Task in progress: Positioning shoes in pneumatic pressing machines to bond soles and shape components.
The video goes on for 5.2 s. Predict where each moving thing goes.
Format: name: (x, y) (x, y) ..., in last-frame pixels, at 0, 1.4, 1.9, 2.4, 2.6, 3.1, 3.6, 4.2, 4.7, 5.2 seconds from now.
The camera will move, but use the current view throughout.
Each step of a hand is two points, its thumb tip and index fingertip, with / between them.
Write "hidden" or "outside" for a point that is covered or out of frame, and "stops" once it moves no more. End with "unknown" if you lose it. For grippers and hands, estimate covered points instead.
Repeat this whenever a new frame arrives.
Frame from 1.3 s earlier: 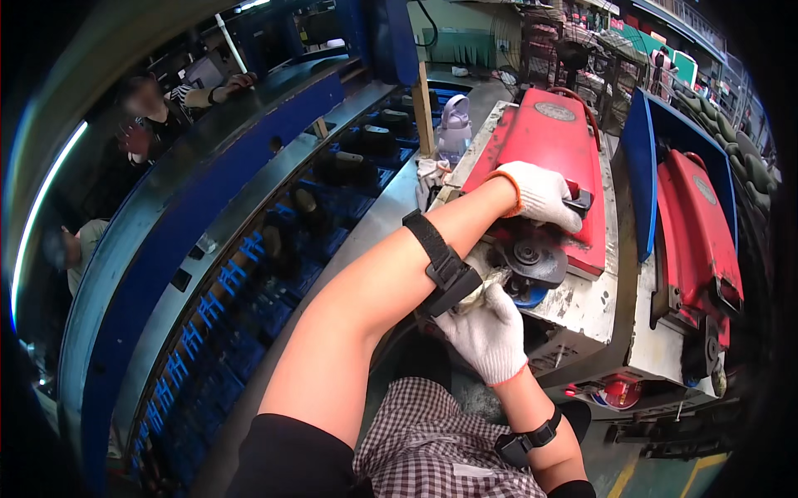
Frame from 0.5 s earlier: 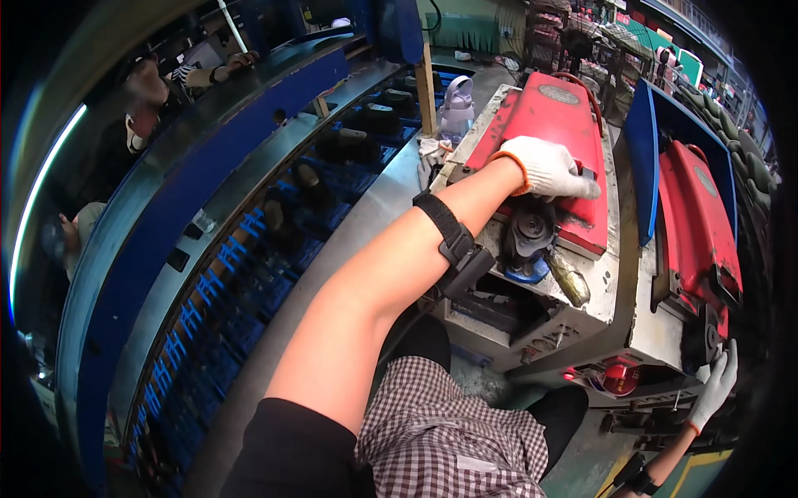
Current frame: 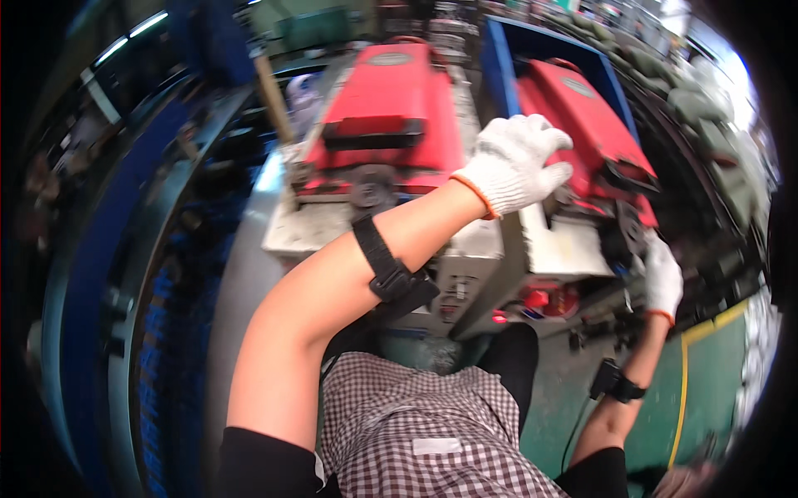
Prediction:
black shoe on a last: hidden (559, 219) (306, 343) (185, 329) (140, 345) (153, 293) stops
left hand: (562, 171)/(559, 145) (485, 120)/(452, 103) (325, 327)/(287, 255) (251, 350)/(271, 285) (219, 341)/(245, 305) (167, 294)/(149, 298) (247, 329)/(222, 312) stops
right hand: (643, 256)/(654, 235) (627, 281)/(592, 226) (451, 337)/(406, 316) (333, 322)/(315, 281) (292, 354)/(274, 310) (403, 216)/(386, 186) (394, 225)/(385, 192) (390, 223)/(389, 184) (397, 219)/(393, 181) (402, 217)/(392, 177)

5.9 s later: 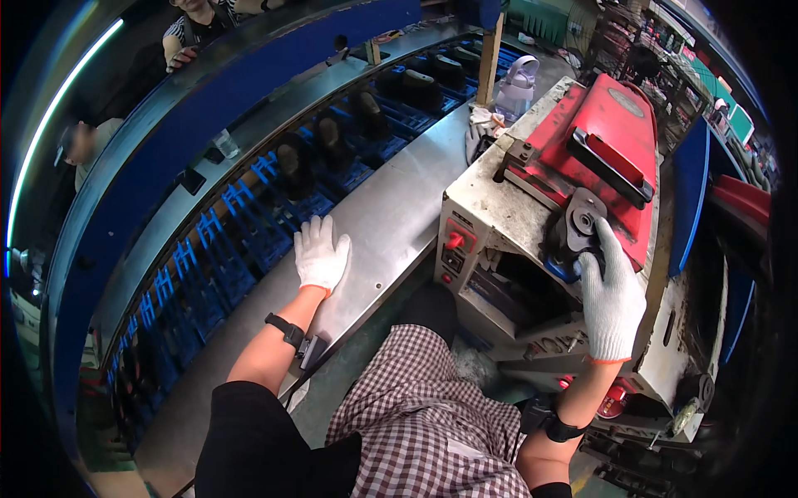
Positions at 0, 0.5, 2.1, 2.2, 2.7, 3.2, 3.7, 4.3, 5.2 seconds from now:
black shoe on a last: hidden hidden hidden hidden hidden hidden (197, 248) (541, 248) (699, 281)
left hand: (343, 238)/(326, 216) (343, 240)/(328, 217) (339, 237)/(325, 219) (339, 238)/(325, 220) (286, 225)/(253, 215) (192, 222)/(205, 240) (213, 252)/(199, 229) (452, 271)/(523, 223) unknown
right hand: (587, 260)/(605, 222) (587, 256)/(606, 221) (580, 259)/(599, 226) (579, 256)/(599, 225) (583, 259)/(601, 225) (587, 261)/(605, 224) (583, 261)/(604, 229) (514, 390)/(557, 261) (697, 292)/(713, 270)

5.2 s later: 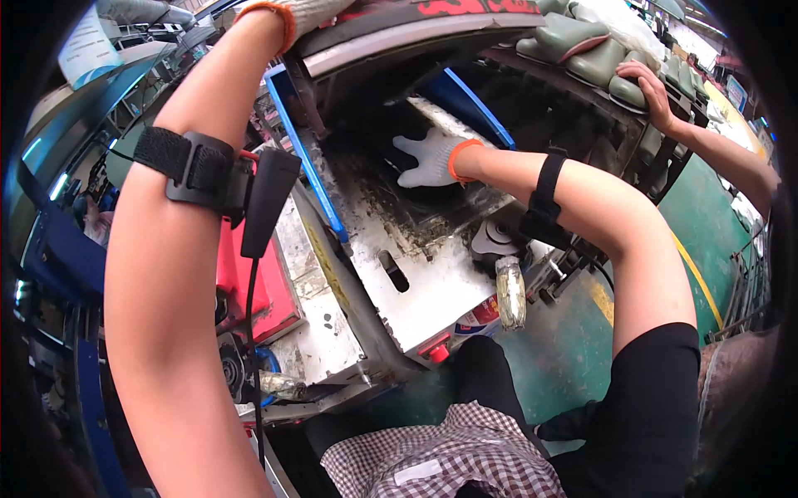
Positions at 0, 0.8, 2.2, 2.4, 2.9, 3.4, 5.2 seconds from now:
red press lid with black handle: (253, 280) (253, 280) (176, 307) (175, 311) (177, 306) (179, 302) (164, 309)
red press lid with black handle: (418, 35) (412, 144) (400, 151) stops
cam latch with taped handle: (501, 255) (504, 235) (500, 248) stops
left hand: outside (451, 196)/(448, 163) (244, 310)/(235, 313) (245, 307)/(234, 312) (245, 307)/(232, 313) (245, 304)/(231, 312) (240, 305)/(227, 317)
right hand: (402, 181)/(399, 138) (498, 311)/(488, 297) (261, 380)/(247, 347) stops

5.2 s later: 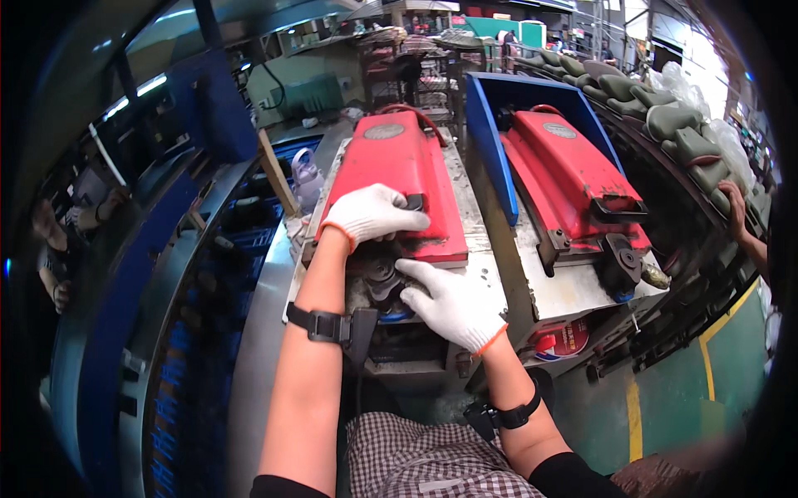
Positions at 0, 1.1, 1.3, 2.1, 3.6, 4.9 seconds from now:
red press lid with black handle: (389, 174) (390, 178) (391, 176) (390, 176) (371, 82) (372, 101)
black shoe on a last: hidden hidden hidden hidden (388, 203) (168, 432)
left hand: (424, 222)/(395, 229) (428, 222)/(398, 230) (427, 222)/(397, 229) (429, 221)/(398, 227) (322, 172)/(297, 127) (176, 383)/(156, 395)
right hand: (407, 292)/(405, 262) (408, 291)/(407, 262) (409, 291)/(408, 263) (414, 288)/(405, 269) (369, 190)/(383, 172) (447, 206)/(440, 188)

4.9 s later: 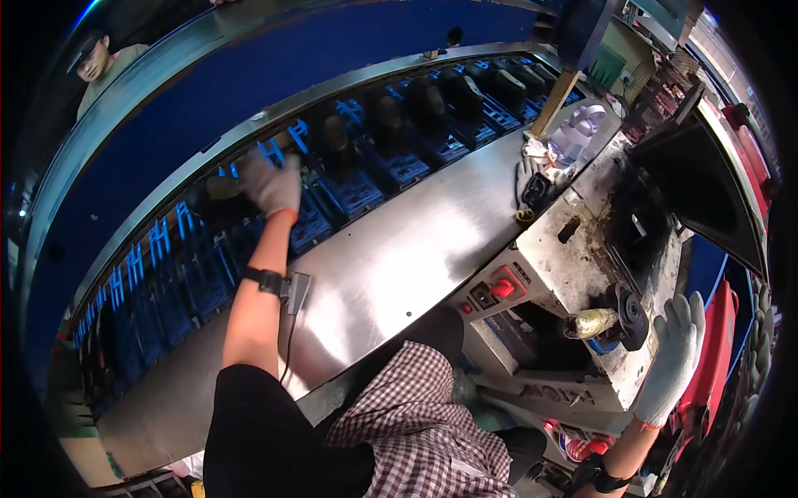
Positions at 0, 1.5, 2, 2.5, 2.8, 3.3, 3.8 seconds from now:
red press lid with black handle: (711, 174) (711, 174) (723, 187) (702, 185) (655, 225) (649, 229) (648, 226)
cam latch with taped handle: (615, 320) (615, 320) (615, 320) (615, 320) (594, 299) (617, 319) (624, 330)
black shoe on a last: hidden (570, 225) (634, 234) (671, 248) hidden hidden hidden
left hand: (288, 160)/(252, 153) (517, 229)/(542, 198) unknown
right hand: (693, 323)/(692, 297) (604, 248)/(607, 203) (640, 207)/(654, 208) (660, 281)/(671, 265) (556, 349)/(545, 321) (617, 350)/(604, 322) (677, 460)/(683, 454)

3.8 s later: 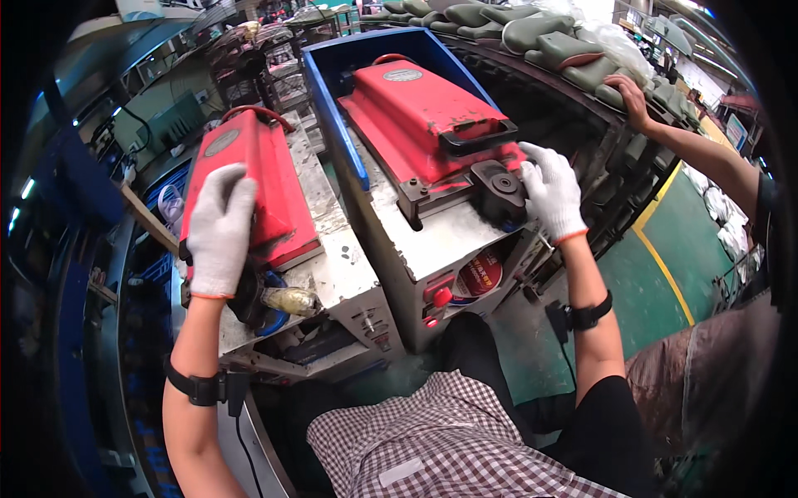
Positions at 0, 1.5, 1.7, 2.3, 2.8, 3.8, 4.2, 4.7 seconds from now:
red press lid with black handle: (424, 124) (443, 16) (304, 99) stops
black shoe on a last: hidden (423, 161) (367, 243) (279, 399) (213, 401) (157, 441) stops
left hand: (253, 184)/(248, 174) (354, 29)/(324, 21) (226, 146)/(256, 126) (200, 422)/(176, 396) (206, 463)/(203, 420) (195, 418)/(168, 421) (218, 425)/(197, 422) (215, 427)/(196, 424)
right hand: (521, 169)/(520, 156) (495, 164)/(460, 145) (496, 278)/(437, 226) (346, 377)/(310, 382) (257, 435)/(226, 393) (281, 288)/(251, 265) stops

